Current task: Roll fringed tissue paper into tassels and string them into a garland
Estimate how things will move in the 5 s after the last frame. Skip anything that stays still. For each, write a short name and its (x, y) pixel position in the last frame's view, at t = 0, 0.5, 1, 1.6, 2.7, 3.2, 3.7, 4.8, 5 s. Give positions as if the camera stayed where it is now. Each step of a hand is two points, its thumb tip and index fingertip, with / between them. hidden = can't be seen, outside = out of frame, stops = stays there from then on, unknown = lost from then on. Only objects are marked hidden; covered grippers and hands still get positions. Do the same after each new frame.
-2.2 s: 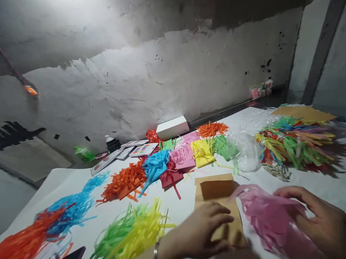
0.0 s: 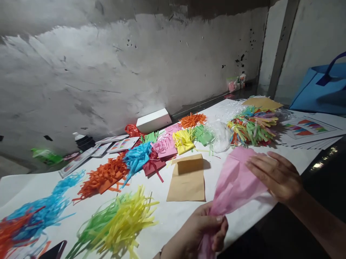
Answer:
pink fringed tissue paper sheet: (232, 189) (212, 216) (210, 216) (211, 218) (204, 213) (211, 208) (204, 210) (200, 214) (199, 218)
left hand: (224, 221)/(224, 225) (177, 246)/(176, 224) (205, 238)/(209, 235) (201, 241)/(208, 234) (191, 217)/(192, 221) (197, 227)/(203, 221) (197, 225)/(203, 222) (194, 220)/(195, 214) (195, 222)/(201, 225)
right hand: (258, 173)/(242, 166) (223, 226)/(205, 218) (229, 234)/(215, 232) (223, 229)/(219, 234) (216, 214)/(210, 218) (227, 193)/(228, 188) (214, 220)/(203, 217) (207, 214)/(207, 223) (206, 218)/(207, 228)

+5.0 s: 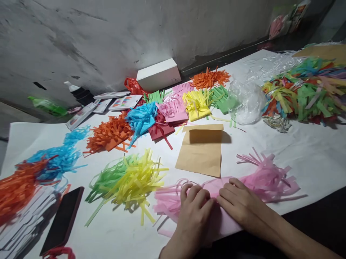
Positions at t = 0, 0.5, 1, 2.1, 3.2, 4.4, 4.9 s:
pink fringed tissue paper sheet: (215, 194) (221, 193) (222, 198) (221, 198) (220, 203) hidden hidden
left hand: (211, 198)/(217, 201) (205, 196)/(206, 202) (205, 202)/(211, 203) (202, 195)/(204, 199) (207, 200)/(210, 205) (214, 217)/(214, 188) (222, 223)/(227, 193)
right hand: (225, 197)/(223, 205) (236, 186)/(237, 194) (243, 197)/(236, 204) (240, 188)/(238, 195) (236, 195)/(231, 200) unknown

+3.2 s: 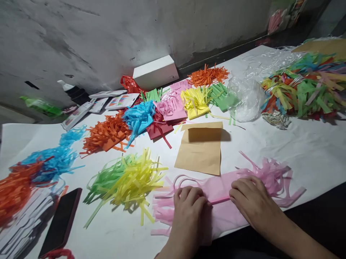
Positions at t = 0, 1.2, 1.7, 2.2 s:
pink fringed tissue paper sheet: (220, 201) hidden hidden (294, 235)
left hand: (207, 198)/(210, 203) (215, 215)/(214, 186) (222, 221)/(227, 191) (247, 242)/(264, 227)

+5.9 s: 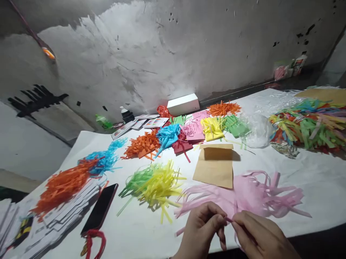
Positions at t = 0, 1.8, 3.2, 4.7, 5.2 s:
pink fringed tissue paper sheet: (229, 220) (168, 195) stops
pink fringed tissue paper sheet: (238, 197) hidden (236, 213) (236, 219) (237, 220)
left hand: (226, 217)/(225, 222) (168, 222)/(169, 215) (214, 204)/(215, 212) (218, 204)/(218, 211) (226, 209)/(228, 205)

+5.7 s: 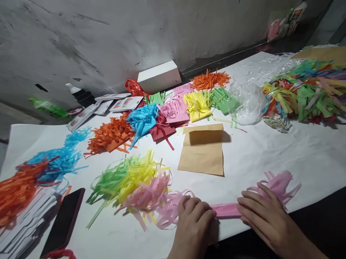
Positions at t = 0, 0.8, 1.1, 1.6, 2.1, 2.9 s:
pink fringed tissue paper sheet: (225, 210) (224, 209) (223, 213) (231, 214) (233, 211) (245, 242)
left hand: (213, 211)/(217, 215) (212, 204)/(217, 208) (214, 207)/(219, 215) (215, 213)/(221, 219) (217, 209)/(223, 212) (249, 253)/(244, 249)
right hand: (247, 212)/(236, 210) (234, 209)/(230, 217) (237, 212)/(229, 219) (249, 215)/(244, 219) (248, 206)/(244, 212) (265, 244)/(245, 243)

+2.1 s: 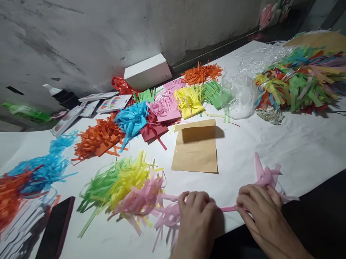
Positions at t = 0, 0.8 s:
pink fringed tissue paper sheet: (227, 209) (237, 244)
left hand: (212, 208)/(217, 210) (242, 256)/(237, 249)
right hand: (242, 202)/(238, 209) (257, 246)/(238, 246)

